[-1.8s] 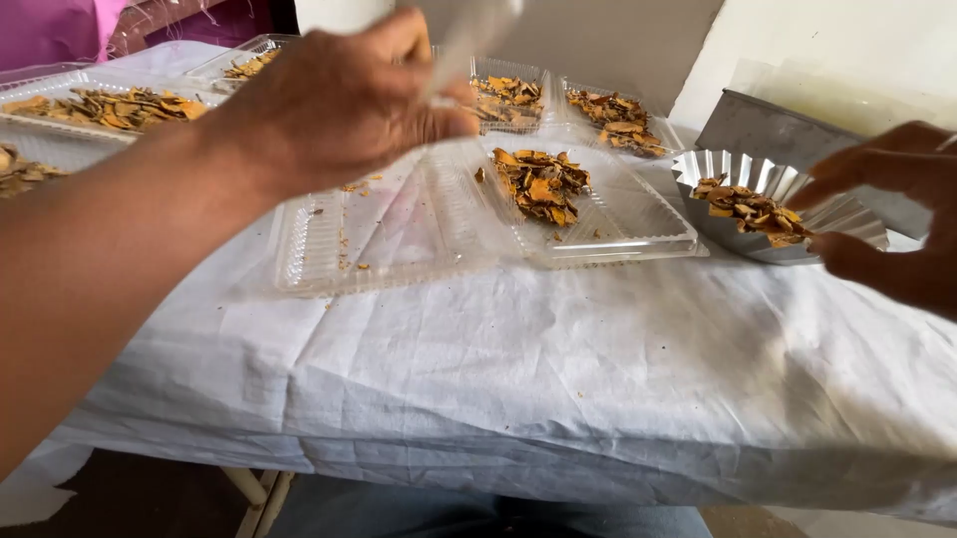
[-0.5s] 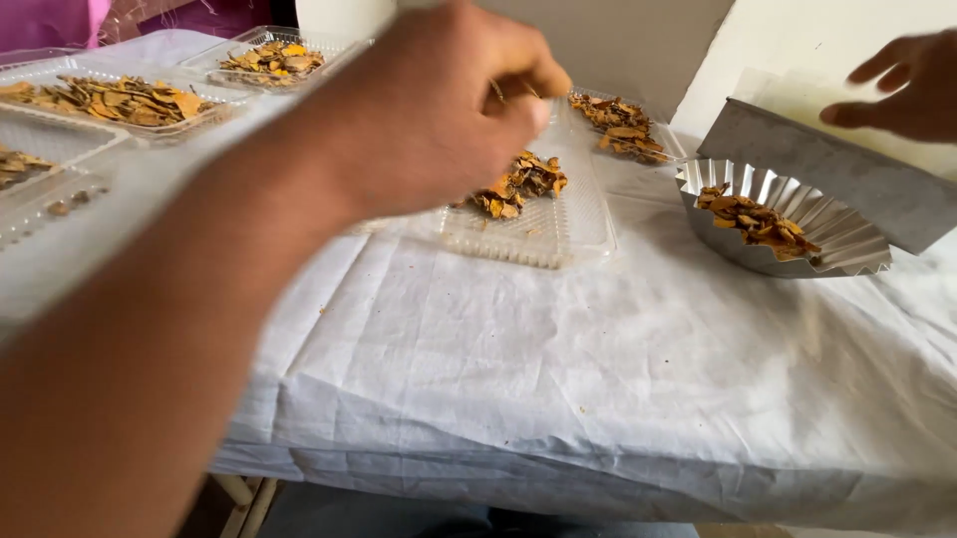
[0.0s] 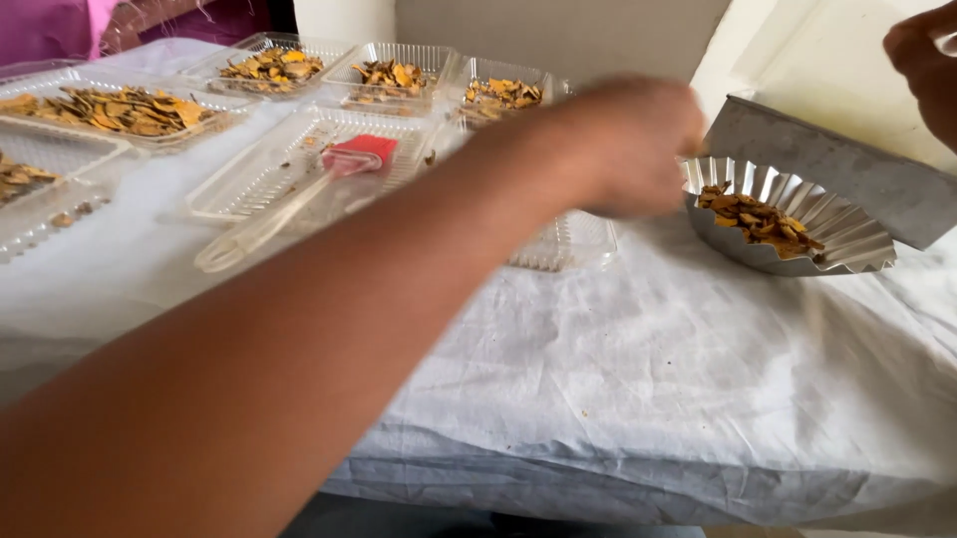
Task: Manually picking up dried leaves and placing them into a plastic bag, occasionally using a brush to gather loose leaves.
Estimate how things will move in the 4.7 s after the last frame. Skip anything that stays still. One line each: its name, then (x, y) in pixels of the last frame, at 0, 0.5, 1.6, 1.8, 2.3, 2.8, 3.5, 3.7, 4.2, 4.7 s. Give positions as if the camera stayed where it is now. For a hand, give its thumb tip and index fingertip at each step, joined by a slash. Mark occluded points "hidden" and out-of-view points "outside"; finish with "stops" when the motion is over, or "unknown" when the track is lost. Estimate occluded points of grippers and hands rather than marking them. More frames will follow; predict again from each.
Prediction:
fluted metal tin: (787, 220) (708, 206) (641, 199) stops
clear plastic zip bag: hidden (770, 56) (756, 165) (726, 165) (697, 137) (687, 145) (669, 147) (668, 134) (703, 138) (740, 141)
bunch of dried orange-brown leaves: (760, 223) (695, 216) (631, 198) stops
left hand: (640, 171)/(685, 160) (648, 247)/(625, 230) (744, 62)/(634, 92) (650, 118)/(620, 123) (697, 38)/(638, 125) (678, 51)/(664, 126) (629, 168)/(645, 168) (656, 154)/(653, 154) (658, 130)/(645, 140) (647, 225)/(628, 195)

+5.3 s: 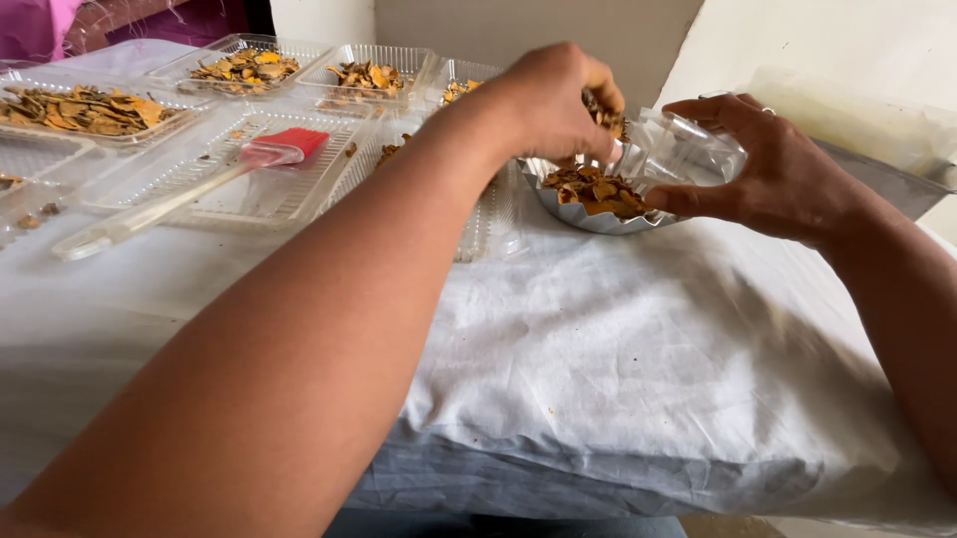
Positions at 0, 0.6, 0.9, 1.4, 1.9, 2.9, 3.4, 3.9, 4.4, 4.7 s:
clear plastic zip bag: (688, 152) (679, 146) (677, 148) (712, 149) (708, 151) (686, 159) (700, 145) (706, 152) (706, 140) (702, 146)
bunch of dried orange-brown leaves: (597, 190) (597, 190) (597, 190) (597, 190) (597, 190) (602, 191) (618, 203) (618, 203) (618, 203) (605, 218)
left hand: (614, 161)/(616, 119) (611, 138)/(639, 116) (623, 129)/(627, 128) (609, 67)/(644, 49) (593, 227)/(587, 217) (619, 164)/(632, 127) (659, 83)/(686, 102) (738, 77)/(733, 168) (638, 235)/(617, 230) (622, 224)/(593, 208)
right hand: (659, 199)/(673, 114) (638, 186)/(655, 122) (633, 181)/(655, 117) (666, 138)/(709, 89) (675, 143)/(702, 98) (655, 204)/(672, 105) (659, 172)/(667, 125) (652, 168)/(661, 118) (667, 135)/(684, 123) (669, 153)/(675, 120)

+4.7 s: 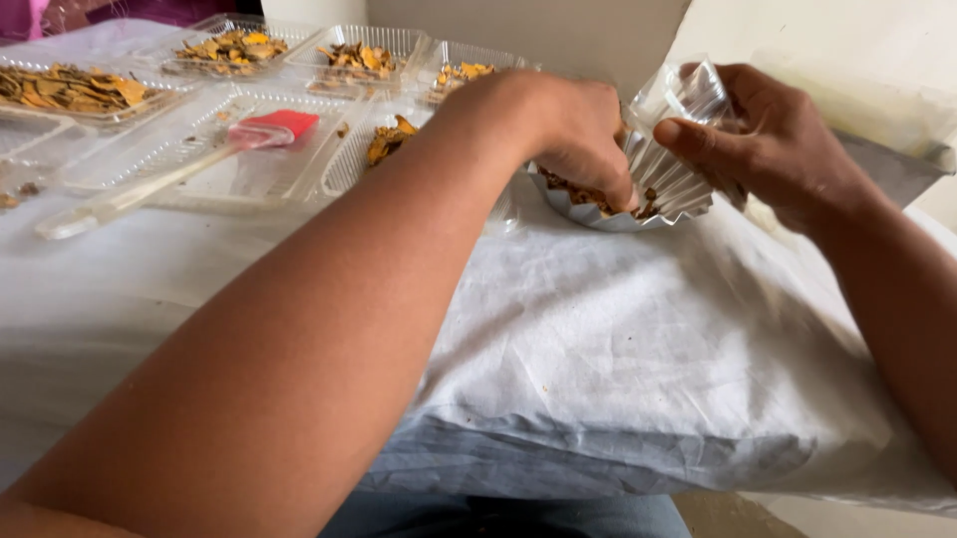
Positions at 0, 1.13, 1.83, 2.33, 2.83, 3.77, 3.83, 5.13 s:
clear plastic zip bag: (700, 123) (707, 129) (706, 122) (709, 119) (721, 122) (727, 124) (726, 123) (709, 120)
bunch of dried orange-brown leaves: (601, 196) (652, 107) (712, 144) (718, 144) (723, 162) (735, 170) (734, 170) (725, 136)
left hand: (618, 202)/(589, 186) (677, 101)/(650, 58) (669, 90)/(668, 73) outside/(697, 116) (636, 176)/(626, 196) (600, 142)/(606, 157) (586, 155)/(593, 169) (607, 151)/(621, 153)
right hand: (667, 129)/(673, 97) (657, 172)/(680, 82) (660, 148)/(668, 90) (655, 134)/(679, 82) (680, 105)/(704, 95) (679, 115)/(696, 85) (679, 116)/(694, 75) (667, 143)/(677, 81)

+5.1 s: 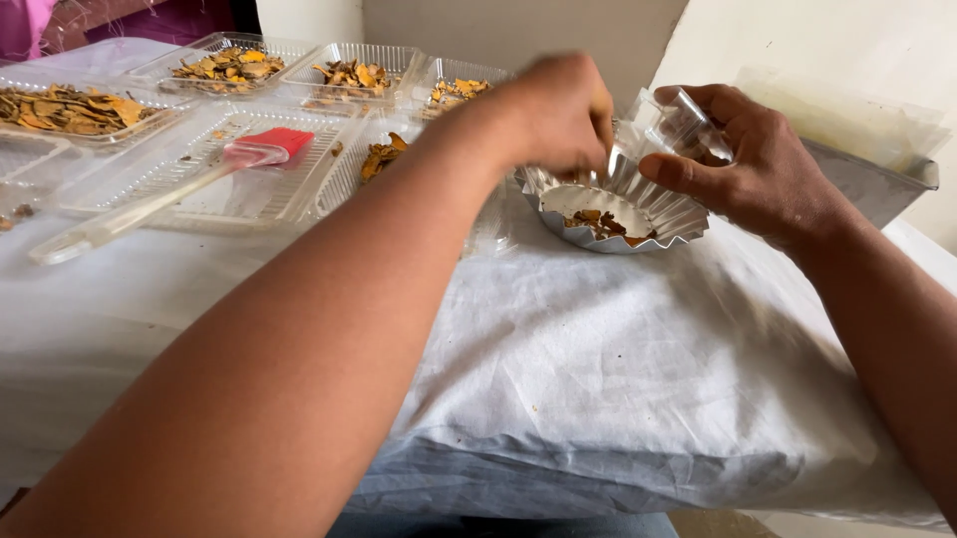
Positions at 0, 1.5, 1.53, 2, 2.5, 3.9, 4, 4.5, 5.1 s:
clear plastic zip bag: (688, 138) (697, 135) (697, 135) (704, 138) (709, 135) (700, 147) (700, 147) (695, 141) (686, 147)
bunch of dried orange-brown leaves: (703, 152) (705, 164) (705, 165) (704, 177) (708, 172) (705, 185) (706, 188) (715, 160) (701, 183)
left hand: (591, 167)/(605, 169) (701, 40)/(588, 103) (706, 42)/(591, 102) outside/(690, 51) (564, 192)/(573, 186) (568, 221)/(566, 221) (569, 224)/(572, 216) (678, 81)/(658, 91) (581, 230)/(545, 200)
right hand: (647, 159)/(657, 100) (652, 138)/(676, 100) (647, 139)/(678, 108) (662, 129)/(681, 84) (676, 114)/(693, 80) (664, 129)/(682, 92) (662, 131)/(682, 89) (648, 151)/(673, 91) (651, 142)/(674, 87)

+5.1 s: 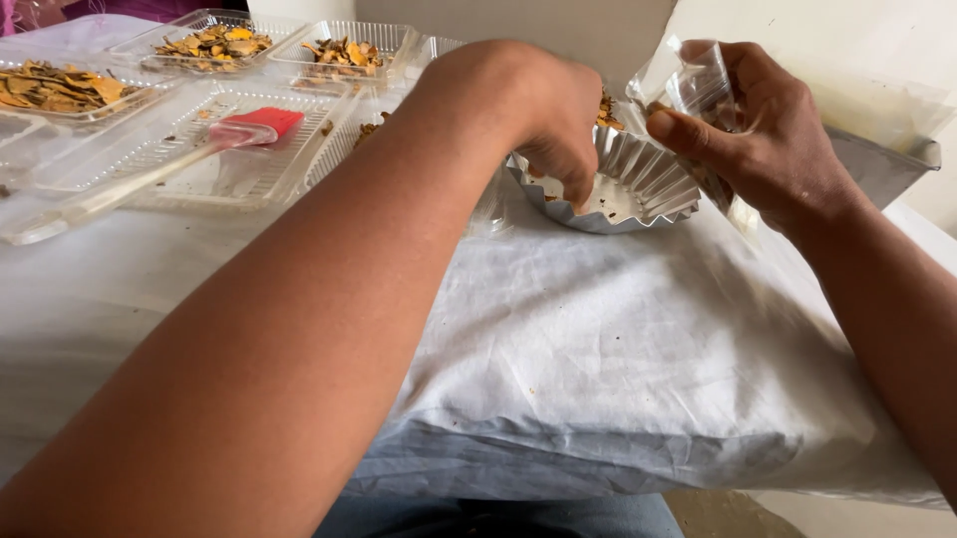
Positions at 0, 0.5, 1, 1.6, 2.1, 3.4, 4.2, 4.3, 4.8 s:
clear plastic zip bag: (694, 123) (700, 117) (701, 115) (703, 117) (700, 119) (708, 114) (735, 94) (735, 93) (729, 147)
bunch of dried orange-brown leaves: (709, 161) (721, 143) (720, 143) (715, 160) (715, 165) (711, 157) (736, 108) (735, 108) (722, 156)
left hand: (582, 211)/(545, 180) (575, 208)/(559, 203) (666, 53)/(662, 48) (598, 174)/(596, 201) (559, 189)/(575, 185) (599, 212)/(590, 198) outside/(686, 23) outside/(659, 97) (725, 97)/(745, 77)
right hand: (657, 117)/(682, 59) (654, 120)/(679, 58) (655, 124)/(677, 61) (665, 113)/(689, 52) (663, 115)/(686, 53) (674, 100)/(707, 39) (660, 109)/(740, 51) (659, 112)/(752, 64) (777, 25)/(751, 80)

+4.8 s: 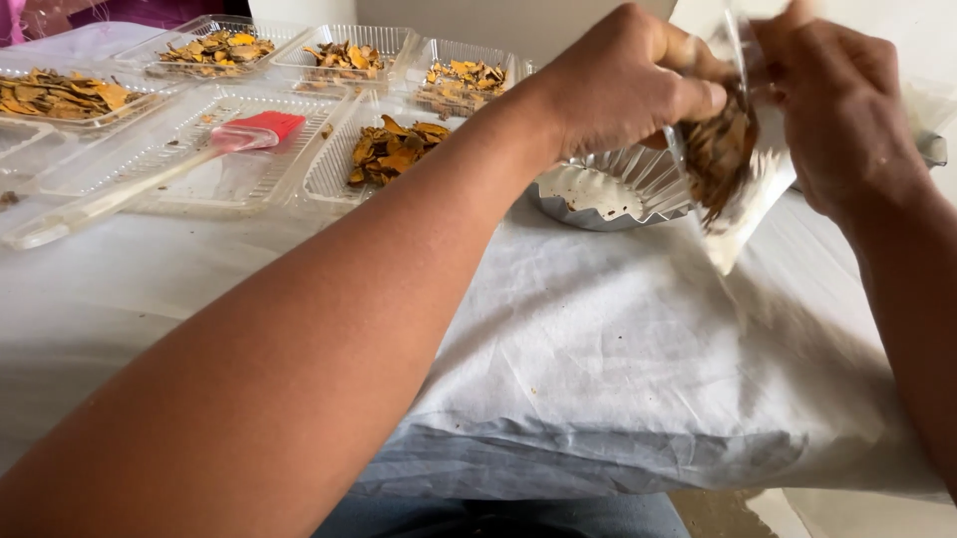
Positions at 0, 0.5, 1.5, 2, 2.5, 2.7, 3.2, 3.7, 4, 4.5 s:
clear plastic zip bag: (725, 146) (725, 148) (722, 133) (717, 147) (714, 154) (713, 157) (710, 162) (713, 159) stops
bunch of dried orange-brown leaves: (718, 155) (719, 159) (719, 145) (713, 166) (709, 173) (708, 176) (703, 183) stops
left hand: (719, 96)/(739, 76) (709, 116)/(670, 128) (733, 60)/(717, 19) (710, 70)/(655, 62) (710, 76)/(660, 81) (702, 78)/(644, 71) (703, 80)/(665, 84) (695, 93)/(643, 95) (666, 90)/(646, 99) (676, 75)/(636, 67)
right hand: (770, 24)/(745, 79) (759, 27)/(765, 91) outside/(762, 54) (725, 38)/(729, 68) (733, 35)/(725, 69) (729, 34)/(725, 76) (725, 49)/(713, 82) (723, 56)/(724, 78) (732, 69)/(725, 76) (718, 68)/(728, 86)

